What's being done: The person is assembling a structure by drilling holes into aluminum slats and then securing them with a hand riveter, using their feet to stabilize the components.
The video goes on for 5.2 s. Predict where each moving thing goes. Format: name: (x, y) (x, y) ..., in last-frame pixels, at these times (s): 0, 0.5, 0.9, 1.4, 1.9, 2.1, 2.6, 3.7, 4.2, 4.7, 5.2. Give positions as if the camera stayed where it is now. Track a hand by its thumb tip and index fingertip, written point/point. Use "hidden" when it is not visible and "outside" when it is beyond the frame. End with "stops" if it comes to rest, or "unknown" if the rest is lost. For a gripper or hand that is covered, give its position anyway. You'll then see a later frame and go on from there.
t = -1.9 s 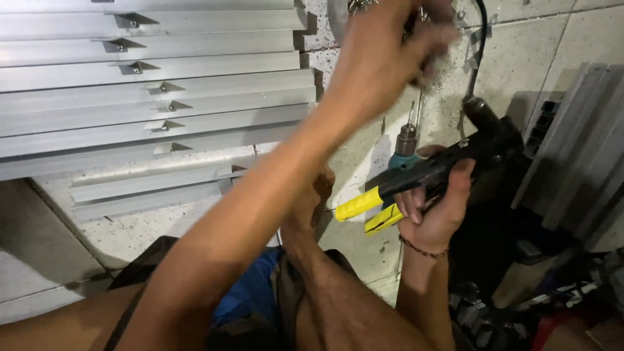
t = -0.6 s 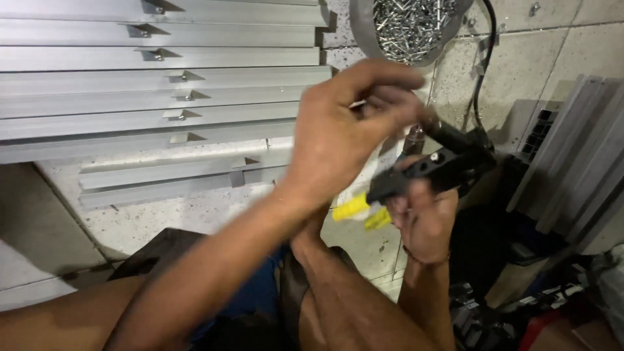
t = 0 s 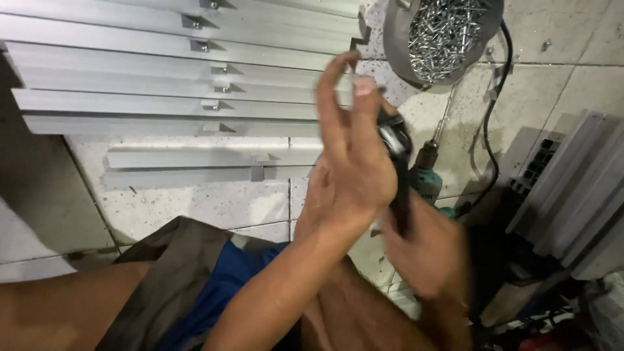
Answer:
black hand riveter with yellow grips: (397, 166) (434, 210) (408, 199) (406, 203) (374, 174) (390, 197) (337, 209) (325, 239) (313, 233) (319, 234) (319, 229)
aluminum slat: (234, 175) (234, 175) (234, 175) (234, 175) (234, 175) (234, 175) (234, 175) (209, 191) (221, 196) (212, 181) (207, 182)
aluminum slat with bracket: (234, 157) (234, 157) (235, 161) (228, 164) (221, 167) (216, 169) (212, 169) (187, 152) stops
left hand: (361, 90)/(358, 53) (360, 164)/(356, 120) (259, 174)/(260, 155) (246, 166)/(252, 162) (236, 166)/(244, 158) (238, 169)/(242, 161) (228, 170)/(230, 168) (239, 190)/(235, 180) (244, 198)/(241, 199) (238, 191)/(243, 174) (229, 195)/(225, 173)
right hand: (384, 223)/(396, 190) (393, 216)/(401, 195) (375, 200)/(363, 195) (313, 163)/(335, 160) (314, 169)/(321, 156) (314, 172)/(320, 158) (326, 230)/(326, 214) (332, 249)/(324, 221) (315, 232)/(309, 217) (323, 239)/(319, 214) (322, 240)/(320, 212)

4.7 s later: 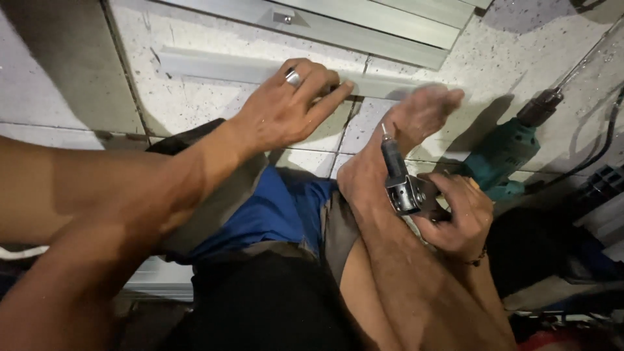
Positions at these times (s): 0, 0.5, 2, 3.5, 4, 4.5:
black hand riveter with yellow grips: (414, 197) (416, 191) (401, 169) (371, 119) (403, 124) (416, 147)
aluminum slat: (307, 78) (298, 75) (305, 51) (288, 51) (316, 31) (316, 31)
small aluminum angle bracket: hidden hidden (345, 73) (344, 63) (354, 50) (354, 50)
left hand: (327, 99)/(348, 79) (314, 101)/(322, 67) (335, 66)/(339, 57) (318, 69)/(326, 43) (402, 92)/(390, 106) (432, 102)/(413, 87)
right hand: (413, 202)/(428, 176) (412, 203)/(431, 173) (408, 170)/(420, 141) (393, 155)/(403, 118) (410, 172)/(426, 118) (468, 217)/(496, 157)

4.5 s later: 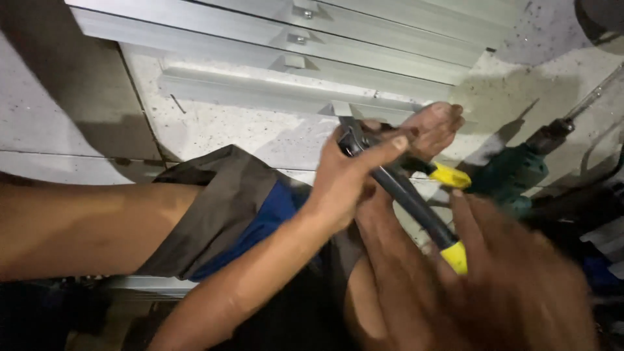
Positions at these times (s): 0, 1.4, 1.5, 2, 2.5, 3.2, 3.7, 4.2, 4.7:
black hand riveter with yellow grips: (395, 185) (402, 176) (403, 180) (396, 164) (397, 158) (399, 170) (415, 157) (401, 143) (412, 148)
left hand: (399, 150)/(386, 137) (401, 135)/(383, 113) (402, 133)/(383, 112) (404, 131)/(379, 109) (396, 124)/(377, 100) (378, 96)/(365, 99) (391, 91)/(364, 102) (383, 66)/(398, 101) (401, 78)/(401, 106)
right hand: (451, 246)/(468, 191) (439, 234)/(470, 183) (454, 274)/(479, 204) (404, 190)/(428, 179) (409, 202)/(426, 173) (430, 238)/(446, 211) (459, 226)/(465, 215) (388, 198)/(422, 209) (398, 208)/(415, 217)

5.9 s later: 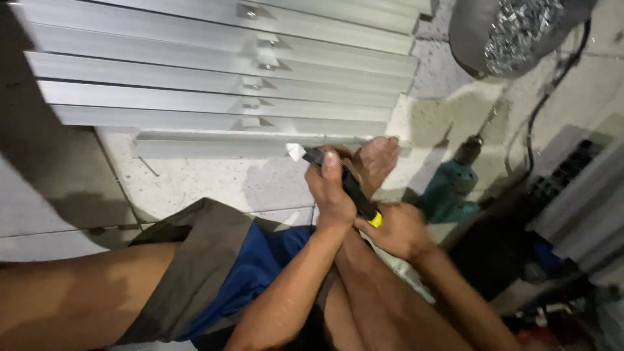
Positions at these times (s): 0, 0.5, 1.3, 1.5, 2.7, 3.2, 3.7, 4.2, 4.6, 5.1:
black hand riveter with yellow grips: (351, 188) (356, 195) (348, 193) (346, 195) (347, 195) (343, 192) (354, 204) (340, 188) (336, 178) (355, 164)
aluminum slat: (273, 147) (273, 147) (280, 140) (280, 140) (278, 137) (274, 136) (268, 128) stops
small aluminum angle bracket: (295, 151) (295, 151) (305, 150) (305, 146) (308, 146) (305, 145) (300, 135) stops
left hand: (330, 155)/(348, 154) (325, 162)/(338, 163) (282, 155)/(288, 142) (282, 152)/(290, 137) (284, 141)/(292, 136) (277, 146)/(286, 136) (333, 170)/(328, 170) (314, 153)/(309, 144) (308, 143)/(306, 149) (334, 151)/(331, 125)
right hand: (367, 227)/(386, 225) (361, 241)/(360, 226) (359, 237)/(365, 219) (357, 234)/(366, 219) (357, 224)/(372, 204) (355, 212)/(373, 204) (380, 245)/(401, 224) (372, 241)/(375, 200) (353, 216)/(360, 191) (370, 203)/(377, 182)

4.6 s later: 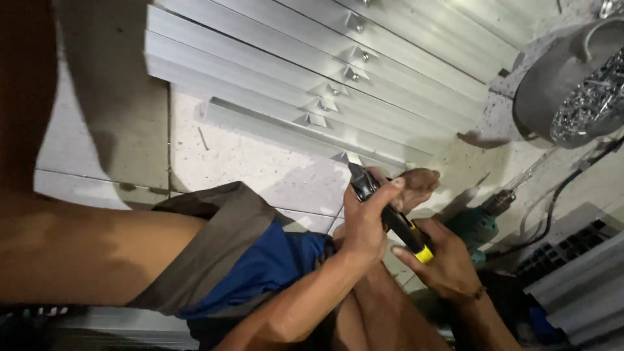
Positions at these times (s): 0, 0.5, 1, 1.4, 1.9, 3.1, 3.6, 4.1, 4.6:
black hand riveter with yellow grips: (392, 216) (411, 208) (473, 264) (485, 268) (485, 243) (511, 241) (410, 203) (401, 179) (401, 179)
aluminum slat: (322, 141) (322, 141) (322, 141) (322, 141) (322, 141) (322, 141) (347, 120) (341, 102) (342, 88)
small aluminum angle bracket: (352, 157) (352, 157) (352, 157) (352, 157) (352, 157) (352, 157) (363, 127) (362, 112) (352, 95)
left hand: (394, 188)/(389, 192) (423, 207)/(420, 175) (604, 235)/(556, 246) outside/(576, 274) outside/(589, 332) (551, 295)/(554, 238) (327, 164)/(351, 122) (280, 104)/outside (295, 91)/outside
right hand: (398, 257)/(409, 233) (408, 243)/(419, 224) (456, 307)/(472, 307) (472, 332)/(458, 331) (497, 304)/(471, 308) outside (447, 187)/(460, 182) (459, 198)/(458, 174) (475, 191)/(493, 172)

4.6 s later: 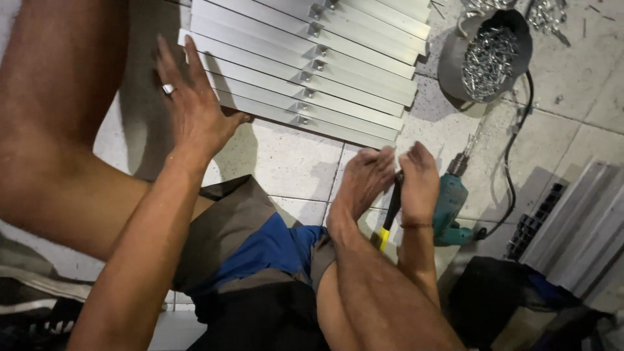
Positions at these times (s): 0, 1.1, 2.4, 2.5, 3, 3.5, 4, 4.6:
teal electric drill: (449, 205) (492, 211) (534, 128) (549, 107) outside outside outside outside
aluminum slat: (294, 118) (273, 125) (273, 125) (273, 125) (273, 125) hidden hidden hidden
left hand: (249, 115)/(191, 43) outside outside outside outside outside outside outside
right hand: (405, 163)/(418, 148) (424, 188)/(433, 181) (543, 172)/(560, 114) (558, 164)/(573, 89) outside outside outside outside

